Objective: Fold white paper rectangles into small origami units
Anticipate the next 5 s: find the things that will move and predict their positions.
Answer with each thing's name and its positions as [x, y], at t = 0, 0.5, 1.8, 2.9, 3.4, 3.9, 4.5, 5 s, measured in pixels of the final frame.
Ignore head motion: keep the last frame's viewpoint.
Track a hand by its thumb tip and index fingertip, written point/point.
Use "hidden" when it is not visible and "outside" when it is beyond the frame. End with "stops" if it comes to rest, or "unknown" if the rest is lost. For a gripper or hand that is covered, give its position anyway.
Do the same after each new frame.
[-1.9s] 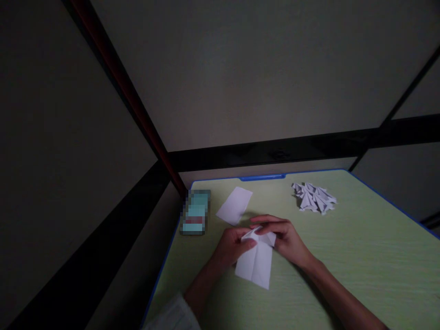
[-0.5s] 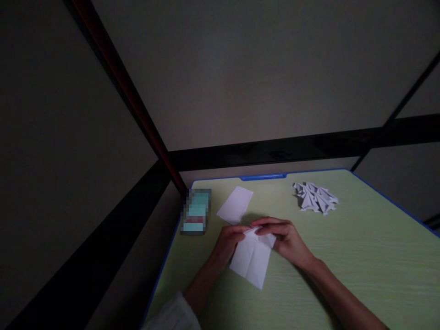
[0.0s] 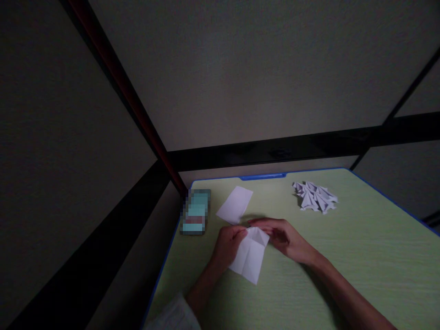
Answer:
white folded paper sheet: [250, 255] [252, 259] [251, 260] [251, 250] [259, 252] [259, 257] [252, 251] [253, 256]
left hand: [247, 231]/[250, 241] [250, 234]/[250, 244] [251, 232]/[242, 246] [246, 226]/[236, 241] [251, 229]/[244, 243] [252, 231]/[250, 245] [247, 225]/[250, 229] [251, 229]/[248, 243]
right hand: [264, 239]/[251, 227] [255, 231]/[262, 239] [253, 229]/[256, 234] [262, 219]/[264, 229] [260, 226]/[257, 225] [260, 235]/[251, 232] [254, 238]/[243, 235] [253, 229]/[249, 236]

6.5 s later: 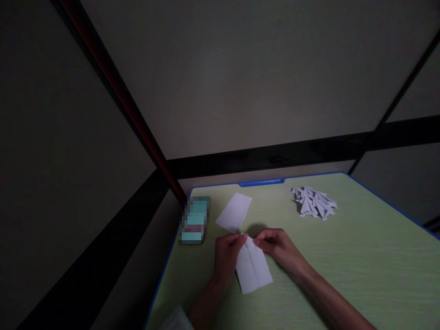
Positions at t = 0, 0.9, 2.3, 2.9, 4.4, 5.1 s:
white folded paper sheet: [252, 266] [260, 271] [264, 267] [263, 241] [260, 244] [254, 245]
left hand: [247, 235]/[250, 243] [252, 241]/[248, 251] [255, 244]/[241, 259] [257, 244]/[244, 254] [246, 238]/[252, 239] [248, 240]/[242, 230]
right hand: [251, 241]/[256, 248] [255, 241]/[260, 248] [256, 239]/[269, 247] [263, 226]/[269, 213] [261, 234]/[260, 222] [266, 243]/[252, 239]

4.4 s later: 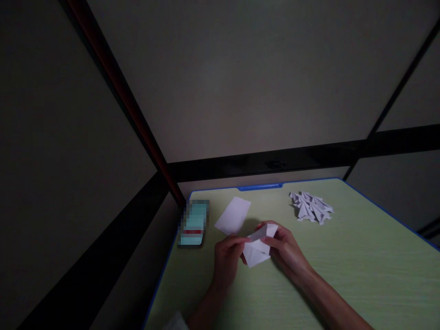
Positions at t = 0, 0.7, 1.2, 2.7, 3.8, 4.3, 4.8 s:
white folded paper sheet: [258, 247] [253, 248] [248, 252] [253, 256] [251, 248] [253, 248] [247, 245]
left hand: [245, 242]/[251, 243] [247, 244]/[240, 234] [246, 245]/[245, 243] [252, 249]/[255, 244] [247, 241]/[247, 238] [248, 241]/[248, 240] [244, 240]/[244, 236]
right hand: [260, 238]/[259, 226] [264, 247]/[251, 242] [255, 249]/[246, 252] [253, 240]/[252, 247] [251, 236]/[255, 228] [250, 244]/[255, 233] [254, 237]/[248, 229]

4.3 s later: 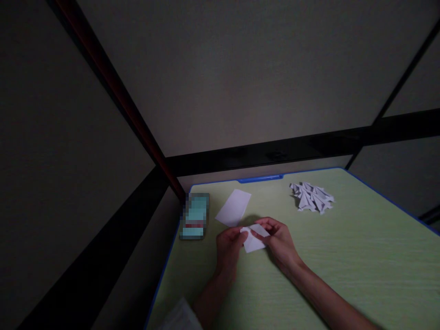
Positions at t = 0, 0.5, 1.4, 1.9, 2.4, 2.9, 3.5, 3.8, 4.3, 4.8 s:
left hand: [249, 232]/[249, 231] [245, 231]/[245, 227] [241, 227]/[243, 230] [249, 232]/[250, 230] [248, 233]/[248, 236] [247, 233]/[246, 239] [246, 234]/[248, 239] [244, 237]/[250, 236] [244, 232]/[247, 231] [247, 236]/[249, 238]
right hand: [251, 235]/[256, 224] [254, 228]/[249, 221] [256, 231]/[247, 228] [256, 223]/[256, 225] [260, 230]/[254, 233] [262, 235]/[255, 229] [260, 233]/[252, 232] stops

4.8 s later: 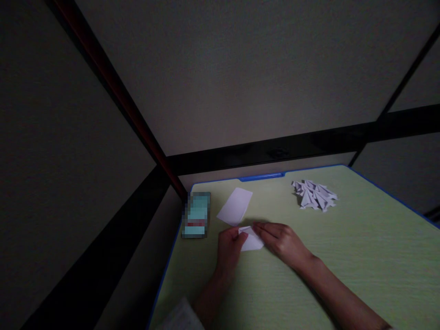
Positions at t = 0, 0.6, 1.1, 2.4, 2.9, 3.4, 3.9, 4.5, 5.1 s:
white folded paper sheet: [252, 239] [249, 236] [250, 236] [245, 236] [249, 233] [257, 235] [257, 242] [259, 245] [255, 240]
left hand: [248, 235]/[250, 236] [247, 228]/[246, 239] [251, 228]/[248, 239] [239, 226]/[239, 231] [243, 225]/[246, 232] [247, 229]/[251, 226] [254, 236]/[256, 242] [253, 233]/[255, 245] [250, 228]/[251, 239]
right hand: [261, 235]/[252, 230] [258, 237]/[248, 229] [257, 235]/[249, 227] [253, 241]/[239, 227] [251, 226]/[253, 231] [256, 221]/[256, 227] [252, 229]/[252, 236] [253, 228]/[255, 234] [255, 229]/[250, 226]

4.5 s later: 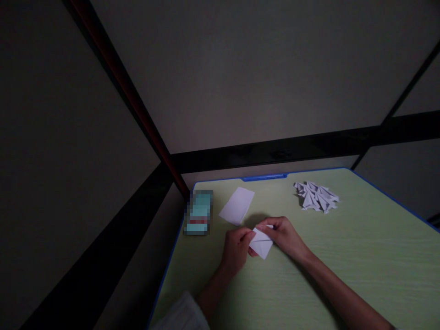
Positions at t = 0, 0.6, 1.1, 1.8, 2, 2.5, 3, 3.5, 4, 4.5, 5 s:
white folded paper sheet: [261, 243] [257, 238] [256, 242] [253, 240] [252, 237] [254, 241] [249, 241] [250, 232] [250, 233] [252, 239] [256, 244]
left hand: [255, 231]/[256, 243] [252, 227]/[253, 237] [251, 229]/[252, 241] [252, 227]/[253, 233] [250, 227]/[249, 234] [252, 229]/[251, 235] [243, 225]/[242, 238] [250, 227]/[249, 234] [251, 228]/[252, 233] [255, 234]/[253, 238] [257, 239]/[253, 246]
right hand: [256, 226]/[257, 233] [257, 228]/[252, 225] [257, 233]/[250, 232] [257, 228]/[252, 238] [256, 225]/[252, 236] [254, 232]/[263, 233] [251, 234]/[256, 241] [251, 230]/[257, 236] [259, 228]/[250, 225] [262, 239]/[254, 237] [257, 235]/[260, 238]

